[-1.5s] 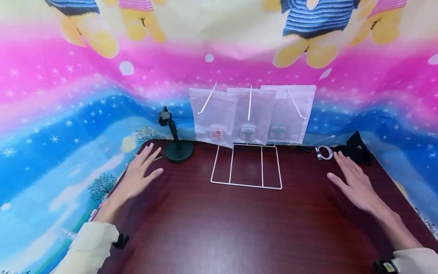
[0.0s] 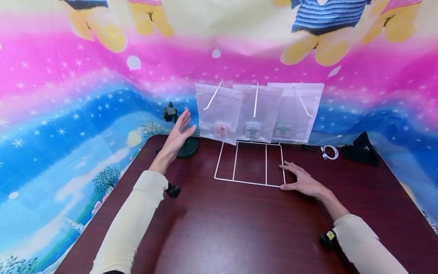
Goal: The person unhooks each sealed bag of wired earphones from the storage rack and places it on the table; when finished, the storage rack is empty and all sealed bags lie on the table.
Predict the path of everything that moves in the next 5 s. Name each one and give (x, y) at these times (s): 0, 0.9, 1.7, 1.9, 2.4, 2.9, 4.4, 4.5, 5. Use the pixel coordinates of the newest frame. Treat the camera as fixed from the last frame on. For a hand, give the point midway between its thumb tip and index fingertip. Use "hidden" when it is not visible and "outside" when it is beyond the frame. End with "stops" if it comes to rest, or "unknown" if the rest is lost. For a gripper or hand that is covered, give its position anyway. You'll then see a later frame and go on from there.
sealed bag of pink earphones: (218, 113) (219, 113) (213, 119) (210, 123) (206, 133) (201, 143) (184, 169) (184, 171) (187, 177)
left hand: (188, 118) (195, 100) (191, 99) (187, 101) (184, 108) (176, 115) (160, 138) (160, 140) (167, 149)

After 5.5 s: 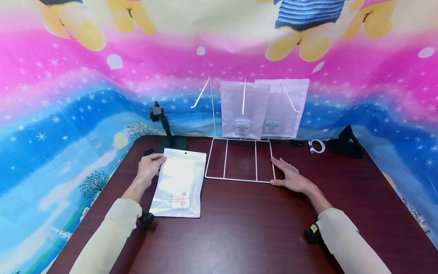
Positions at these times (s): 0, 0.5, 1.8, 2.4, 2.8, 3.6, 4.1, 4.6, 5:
sealed bag of pink earphones: (179, 183) (182, 183) (193, 195) stops
sealed bag of blue earphones: (244, 110) (244, 110) (244, 110) (244, 110) (244, 110) (244, 110) (244, 113) (243, 116) (241, 122)
left hand: (162, 155) (164, 159) (168, 133) (198, 119) (210, 111) (219, 105) (221, 100) (221, 100) (219, 105)

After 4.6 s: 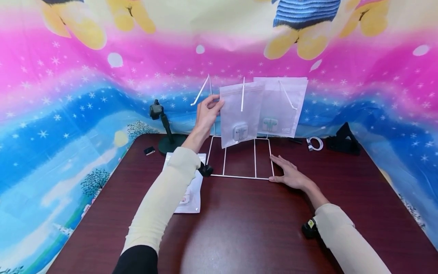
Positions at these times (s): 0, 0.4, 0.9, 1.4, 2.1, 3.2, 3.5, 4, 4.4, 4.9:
sealed bag of blue earphones: (242, 114) (240, 120) (240, 128) (239, 133) (238, 144) (185, 160) (165, 160) (135, 164) (120, 173) (117, 182)
left hand: (220, 98) (218, 103) (217, 109) (214, 112) (210, 118) (146, 138) (125, 138) (93, 140) (82, 145) (89, 151)

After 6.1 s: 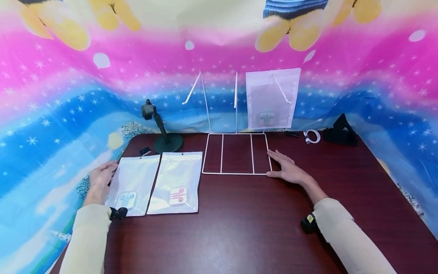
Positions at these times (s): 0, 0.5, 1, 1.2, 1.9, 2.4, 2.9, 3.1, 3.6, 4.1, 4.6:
left hand: (112, 162) (112, 152) (149, 138) (163, 139) (198, 156) (202, 162) stops

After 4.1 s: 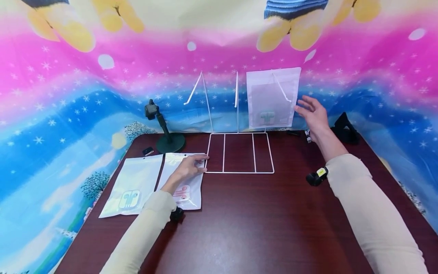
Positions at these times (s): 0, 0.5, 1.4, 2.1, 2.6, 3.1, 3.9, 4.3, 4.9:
sealed bag of green earphones: (272, 99) (272, 100) (277, 113) (285, 124) (290, 132) (297, 136) (305, 160) (305, 169) (303, 174)
right hand: (295, 100) (292, 98) (293, 91) (302, 98) (309, 106) (321, 110) (323, 134) (318, 140) (314, 148)

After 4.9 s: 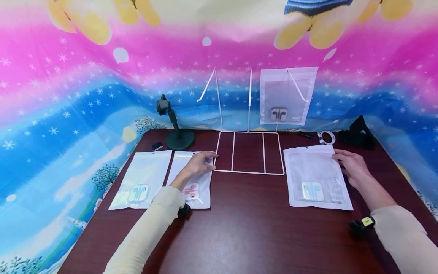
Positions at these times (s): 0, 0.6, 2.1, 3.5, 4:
sealed bag of black earphones: (287, 96) (287, 96) (287, 96) (294, 110) (298, 121)
right hand: (328, 151) (331, 151) (320, 89) (316, 87) (323, 98)

